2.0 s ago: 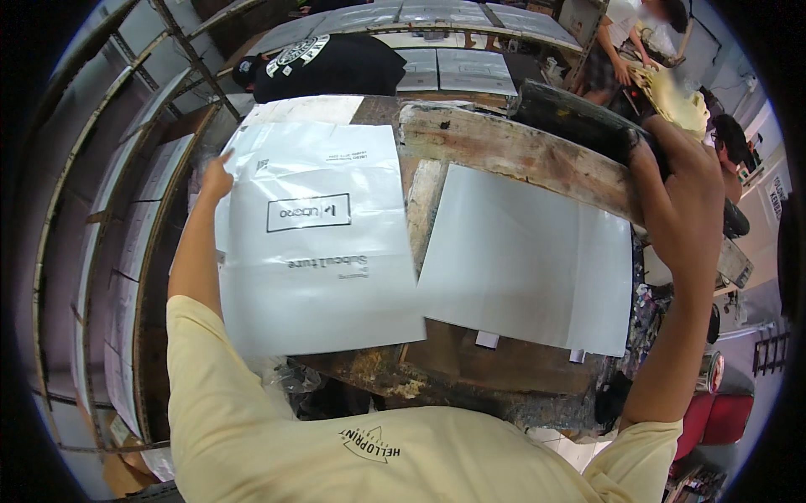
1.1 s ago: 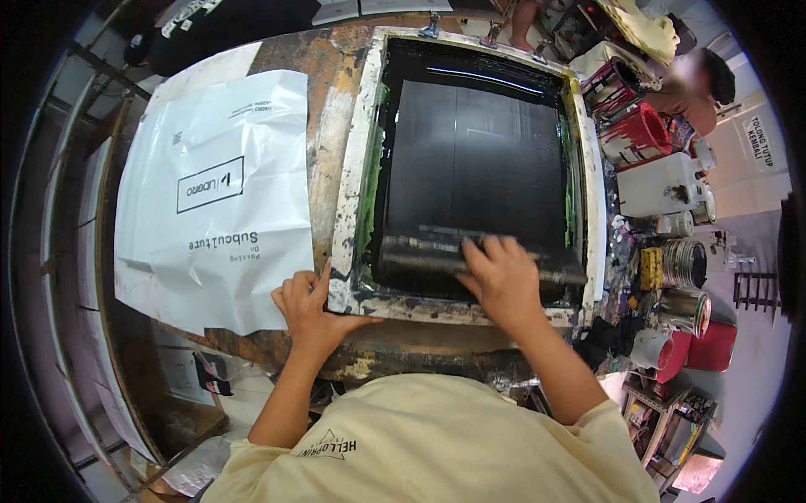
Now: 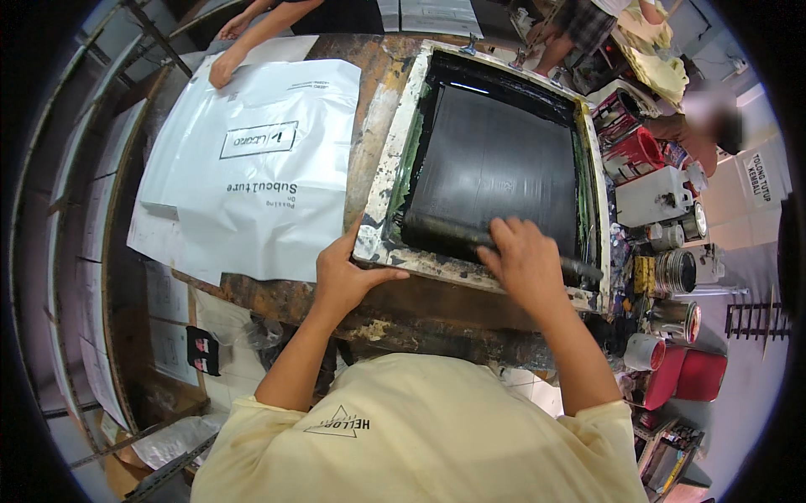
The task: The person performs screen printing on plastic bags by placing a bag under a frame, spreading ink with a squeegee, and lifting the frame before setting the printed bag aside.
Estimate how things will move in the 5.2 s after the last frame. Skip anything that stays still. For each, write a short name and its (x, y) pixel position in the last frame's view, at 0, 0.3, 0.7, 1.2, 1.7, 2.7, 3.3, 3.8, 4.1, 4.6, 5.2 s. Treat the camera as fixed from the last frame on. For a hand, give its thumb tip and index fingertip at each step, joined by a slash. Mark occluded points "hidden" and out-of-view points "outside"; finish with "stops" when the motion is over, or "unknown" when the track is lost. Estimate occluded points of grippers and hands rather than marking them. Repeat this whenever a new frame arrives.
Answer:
wooden screen printing frame: (494, 170) (497, 167) (485, 172) (487, 174) (491, 169) (493, 75) (527, 57) (502, 54) (531, 93) (494, 169) (488, 170)
ink-stained black squeegee: (501, 249) (506, 254) (488, 270) (507, 106) (510, 146) (560, 51) (594, 36) (598, 46) (602, 79) (492, 268) (510, 103)
white plastic bag: hidden hidden hidden hidden hidden (496, 189) (504, 171) (293, 174) (336, 21) stops
left hand: (402, 274)/(372, 219) (399, 266)/(378, 228) (393, 283)/(364, 228) (393, 297)/(359, 231) (401, 288)/(358, 224) (436, 293)/(398, 236) (372, 188)/(362, 161) (189, 135)/(194, 111) (305, 138)/(283, 67) (393, 284)/(362, 227) (395, 296)/(357, 236)
right hand: (484, 245)/(498, 230) (484, 260)/(497, 242) (464, 281)/(470, 248) (489, 110)/(498, 100) (489, 145)/(501, 137) (604, 56)/(610, 66) (608, 32)/(618, 34) (610, 54)/(621, 40) (586, 85)/(608, 45) (470, 285)/(480, 259) (489, 104)/(497, 95)

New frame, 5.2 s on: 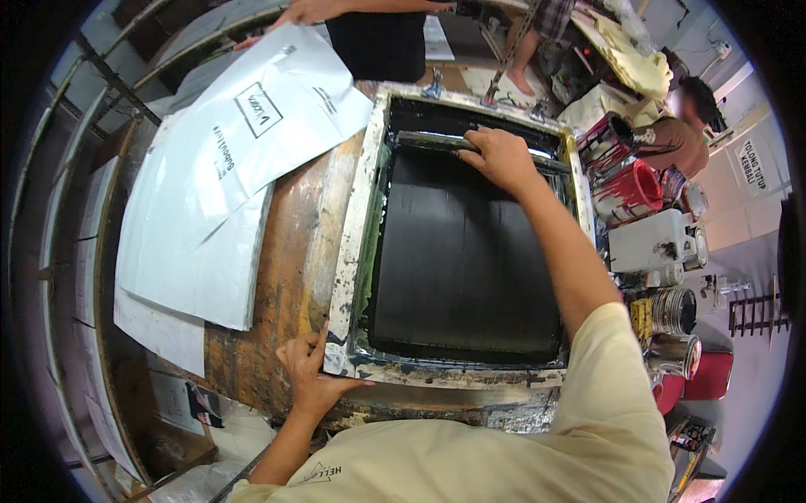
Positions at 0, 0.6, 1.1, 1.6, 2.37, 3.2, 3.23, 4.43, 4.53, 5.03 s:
wooden screen printing frame: (463, 239) (468, 244) (495, 280) (562, 228) (430, 134) (476, 258) (475, 258) (463, 245) (464, 249) (484, 271)
ink-stained black squeegee: (485, 151) (483, 285) (542, 323) (668, 199) (553, 62) (499, 349) (495, 349) (484, 194) (481, 249) (505, 362)
white plastic bag: (483, 305) (483, 305) (483, 305) (481, 262) (363, 272) (210, 259) stops
left hand: (373, 385)/(327, 328) (380, 372)/(324, 318) (353, 352)/(282, 276) (414, 372)/(365, 319) (204, 243)/(205, 209) (381, 375)/(333, 301) (382, 377)/(338, 309) (375, 379)/(325, 323) (375, 375)/(326, 321) (361, 355)/(302, 302)
right hand: (461, 156)/(470, 142) (457, 288)/(475, 274) (514, 332)/(547, 301) (684, 177)/(667, 177) (657, 138)/(654, 76) (486, 359)/(497, 332) (478, 362)/(490, 339) (465, 200)/(479, 188) (462, 256)/(476, 242) (483, 368)/(505, 347)

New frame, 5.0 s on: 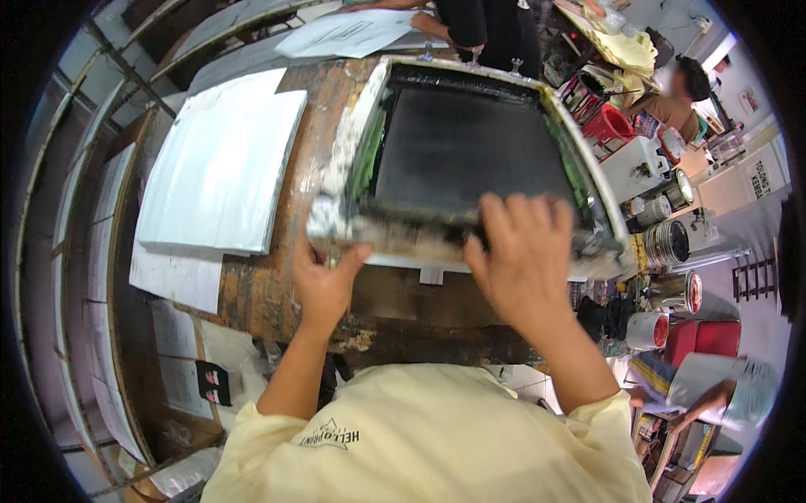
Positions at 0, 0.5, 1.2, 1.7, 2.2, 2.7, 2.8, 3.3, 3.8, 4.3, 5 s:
wooden screen printing frame: (466, 157) (435, 79) (439, 47) (420, 71) (459, 88) (567, 149) (565, 155) (520, 152) (524, 157) (467, 166) (436, 154)
ink-stained black squeegee: (494, 230) (491, 33) (502, 2) (489, 22) (505, 49) (567, 113) (588, 139) (510, 125) (496, 202) (412, 213) (365, 201)
white plastic bag: (422, 263) (466, 198) (468, 182) (364, 211) (249, 190) (255, 209) stops
left hand: (368, 250)/(319, 208) (427, 299)/(383, 248) (415, 202)/(401, 171) (225, 177)/(229, 152) (183, 104)/(170, 90) (454, 153)/(447, 62) (435, 149)/(429, 70) (419, 171)/(416, 82) (424, 212)/(392, 113) (353, 196)/(349, 117) (324, 192)/(318, 109)
right hand: (475, 240)/(491, 214) (517, 45)/(534, 43) (478, 18)/outside (526, 22)/(554, 30) (518, 46)/(543, 39) (475, 95)/(496, 73) (488, 119)/(524, 82) (502, 423)/(507, 411) (459, 424)/(464, 415) (432, 437)/(435, 438) (447, 448)/(458, 434)

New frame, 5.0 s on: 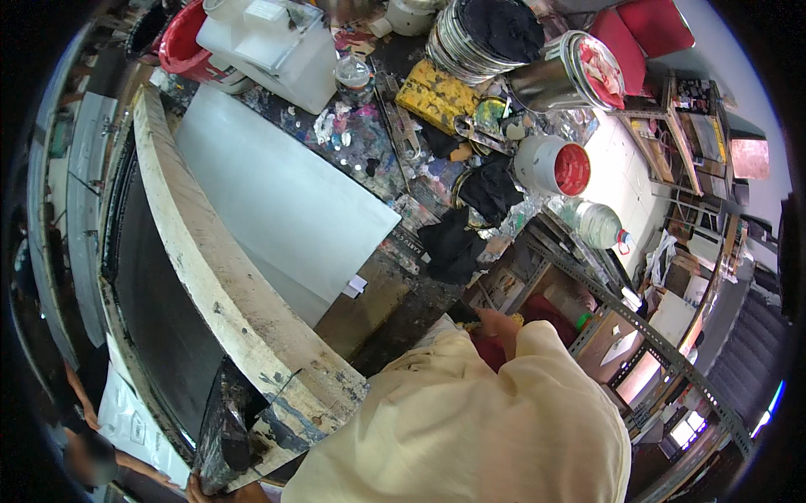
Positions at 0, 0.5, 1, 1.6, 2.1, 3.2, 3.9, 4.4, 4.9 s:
wooden screen printing frame: (189, 302) (190, 292) (185, 297) (184, 292) (187, 299) (164, 468) (145, 435) (211, 292) (236, 244)
ink-stained black squeegee: (227, 421) (222, 421) (218, 421) (227, 421) (234, 432) (177, 469) (197, 446) (306, 326) (215, 260)
red cushioned stool: (489, 350) (484, 350) (498, 352) (508, 311) (523, 286) (513, 294) stops
left hand: (223, 454)/(187, 478) (222, 455)/(185, 477) (223, 453)/(187, 475) (230, 454)/(194, 475) (239, 453)/(200, 474) (215, 442)/(136, 470) outside/(220, 454) (256, 404)/(289, 356) (272, 401)/(308, 363)
right hand: (476, 331)/(475, 310) (467, 328)/(470, 306) (481, 337)/(475, 312) (522, 285)/(521, 258) (536, 229)/(540, 197) (184, 485)/(155, 478) (213, 448)/(150, 432) (315, 344)/(296, 325) (227, 271)/(198, 262)

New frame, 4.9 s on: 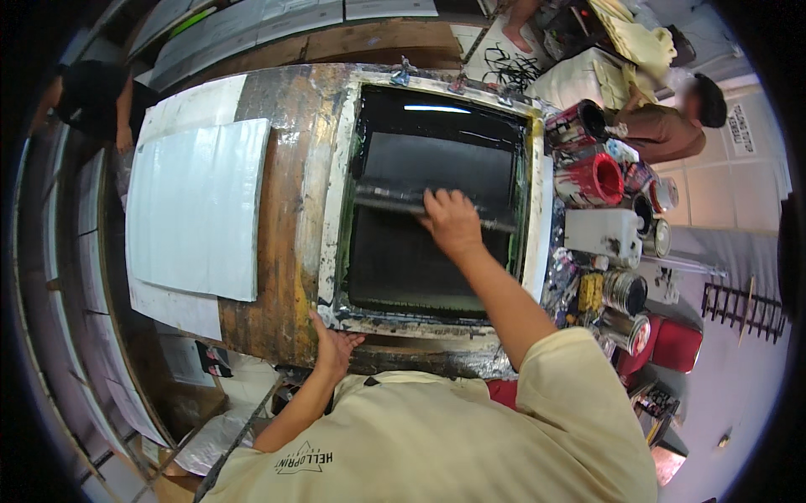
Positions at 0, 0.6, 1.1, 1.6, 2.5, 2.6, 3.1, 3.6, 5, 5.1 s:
wooden screen printing frame: (432, 214) (431, 218) (440, 246) (450, 243) (444, 218) (451, 216) (449, 221) (436, 221) (440, 232) (442, 249)
ink-stained black squeegee: (435, 209) (447, 153) (450, 323) (524, 251) (520, 201) (528, 204) (517, 219) (434, 315) (444, 309) (451, 329)
white plastic bag: hidden hidden hidden (430, 260) (369, 285) (341, 275) (227, 263) (50, 365) stops
left hand: (309, 311)/(338, 317) (301, 320)/(342, 320) (275, 325)/(340, 307) (391, 328)/(351, 287) (264, 283)/(255, 264) (226, 270)/(217, 254) (173, 214)/(152, 201) (288, 307)/(347, 305) (283, 320)/(341, 312) (266, 325)/(334, 311)
right hand: (425, 221)/(428, 194) (426, 159)/(438, 147) (428, 324)/(443, 306) (466, 247)/(510, 221) (484, 206)/(536, 186) (488, 209)/(535, 180) (476, 222)/(551, 152) (407, 326)/(417, 308) (420, 315)/(436, 299) (425, 327)/(447, 308)

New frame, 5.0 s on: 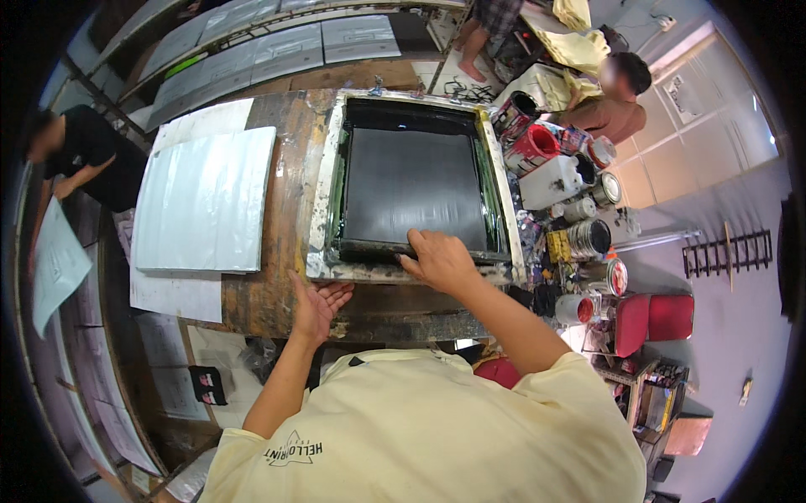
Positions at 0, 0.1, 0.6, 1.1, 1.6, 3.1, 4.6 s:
wooden screen printing frame: (413, 186) (414, 181) (410, 125) (408, 91) (418, 104) (410, 195) (410, 142)
ink-stained black squeegee: (426, 254) (431, 249) (455, 113) (446, 66) (458, 80) (413, 240) (454, 134)
white plastic bag: hidden hidden (413, 215) (414, 208) (410, 193) (220, 198) (220, 198)
left hand: (286, 269)/(336, 274) (273, 261)/(331, 260) (381, 291)/(347, 258) (384, 291)/(346, 260) (344, 230)/(338, 207) (296, 272)/(329, 283) (375, 288)/(341, 252)
right hand: (405, 261)/(418, 246) (409, 249)/(424, 230) (426, 117)/(450, 104) (434, 68)/(457, 58) (429, 78)/(457, 76) (397, 255)/(398, 232) (417, 137)/(440, 123)

